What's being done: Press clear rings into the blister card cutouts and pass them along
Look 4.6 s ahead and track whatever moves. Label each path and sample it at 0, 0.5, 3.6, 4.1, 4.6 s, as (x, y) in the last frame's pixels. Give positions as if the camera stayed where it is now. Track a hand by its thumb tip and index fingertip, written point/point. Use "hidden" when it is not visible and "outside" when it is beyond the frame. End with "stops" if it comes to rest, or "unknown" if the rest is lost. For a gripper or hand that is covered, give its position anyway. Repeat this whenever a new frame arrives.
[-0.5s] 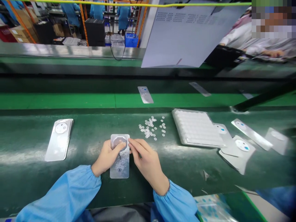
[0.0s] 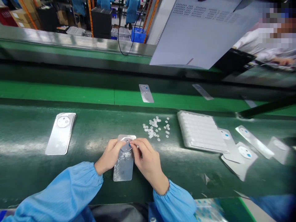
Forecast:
silver phone back panel: (124, 158) (124, 158) hidden hidden (57, 138)
stack of silver phone back panels: (239, 158) (239, 158) (235, 151) (232, 149) (176, 163)
left hand: (126, 141)/(126, 149) (126, 139)/(132, 143) (176, 156)/(165, 144) (175, 163)/(164, 146) (191, 181)/(179, 150)
right hand: (134, 145)/(129, 145) (186, 161)/(183, 160) (234, 134)/(242, 137) (234, 136)/(243, 141) (193, 148)/(187, 140)

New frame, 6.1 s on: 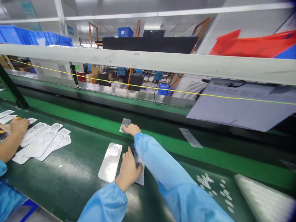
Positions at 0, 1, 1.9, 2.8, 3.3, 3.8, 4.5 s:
stack of silver phone back panels: (139, 168) (141, 171) (143, 162) stops
silver phone back panel: (125, 125) (117, 122) (161, 198) (164, 216) (162, 216) (163, 213) (170, 219)
left hand: (139, 164)/(132, 148) (142, 164)/(129, 146) (184, 186)/(171, 167) (176, 190)/(182, 186) (179, 189)/(175, 182) (189, 194)/(182, 193) (187, 194)/(187, 201)
right hand: (125, 127)/(128, 126) (121, 124)/(123, 122) outside (187, 199)/(179, 197) outside outside (197, 198)/(190, 197)

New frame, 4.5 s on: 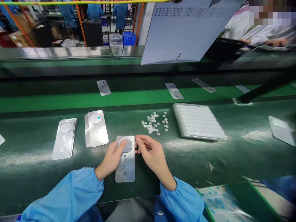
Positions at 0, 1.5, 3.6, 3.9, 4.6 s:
silver phone back panel: (125, 159) (127, 158) hidden (67, 139) (67, 139)
silver phone back panel: (104, 88) (104, 88) hidden (96, 85) (124, 155)
right hand: (136, 139)/(134, 139) (133, 145)/(130, 146) unknown

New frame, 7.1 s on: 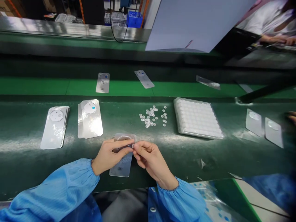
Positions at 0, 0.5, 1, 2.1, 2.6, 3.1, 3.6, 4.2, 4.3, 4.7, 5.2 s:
silver phone back panel: (123, 156) (122, 158) (123, 156) (97, 159) (48, 133) (54, 128) stops
silver phone back panel: (103, 83) (103, 83) (103, 83) (103, 83) (103, 83) (50, 67) (122, 147) (121, 149) (122, 151) (122, 153) (123, 155)
left hand: (132, 148)/(134, 142) (132, 149)/(134, 140) (129, 147)/(118, 123) (107, 144)/(107, 142) (54, 113)/(48, 108) (76, 94)/(77, 90) (128, 135)/(126, 124) (128, 135)/(127, 138) (125, 134)/(126, 137) (122, 133)/(124, 136) (131, 141)/(128, 143)
right hand: (133, 144)/(133, 151) (132, 146)/(132, 151) (129, 143)/(129, 148) (140, 137)/(131, 146) (140, 139)/(131, 146) (139, 134)/(128, 139) (124, 146)/(120, 151) (131, 138)/(123, 133) (130, 138)/(123, 134) (131, 134)/(127, 137) (136, 142)/(128, 137)

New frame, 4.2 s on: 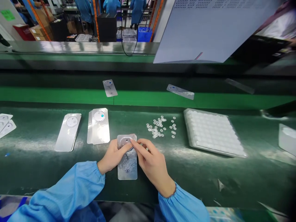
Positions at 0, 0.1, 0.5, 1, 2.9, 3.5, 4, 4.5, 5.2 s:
silver phone back panel: (127, 157) (127, 159) (127, 160) (131, 164) (136, 162) (129, 160) (132, 165) (130, 165) (129, 164)
left hand: (134, 143)/(134, 146) (131, 143)/(133, 145) (129, 141)/(131, 145) (138, 150)/(134, 152) (136, 147)/(138, 144) (133, 146)/(123, 130) (144, 163)/(145, 158) (144, 162)/(145, 158) (142, 160)/(145, 159)
right hand: (138, 147)/(129, 141) (136, 147)/(129, 143) (137, 142)/(134, 145) (142, 152)/(134, 146) (185, 148)/(178, 143) (165, 210)/(155, 203) (142, 157)/(143, 167) (141, 159)/(143, 167) (142, 159)/(143, 166)

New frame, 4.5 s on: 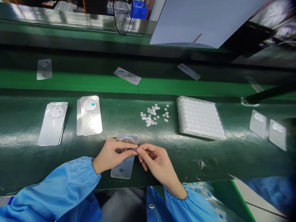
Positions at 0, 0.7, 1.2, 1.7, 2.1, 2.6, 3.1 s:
small clear ring: (137, 149) (137, 149) (137, 151) (136, 150) (135, 150) (136, 150) (131, 147)
left hand: (138, 152)/(139, 147) (136, 150)/(139, 148) (137, 152)/(139, 149) (135, 153)/(139, 149) (135, 151)/(138, 150) (136, 152)/(138, 148) (137, 158)/(134, 132)
right hand: (136, 149)/(137, 156) (136, 149)/(136, 155) (139, 155)/(134, 154) (136, 148)/(135, 155) (135, 149)/(134, 157) (136, 151)/(135, 156) (131, 147)/(133, 154)

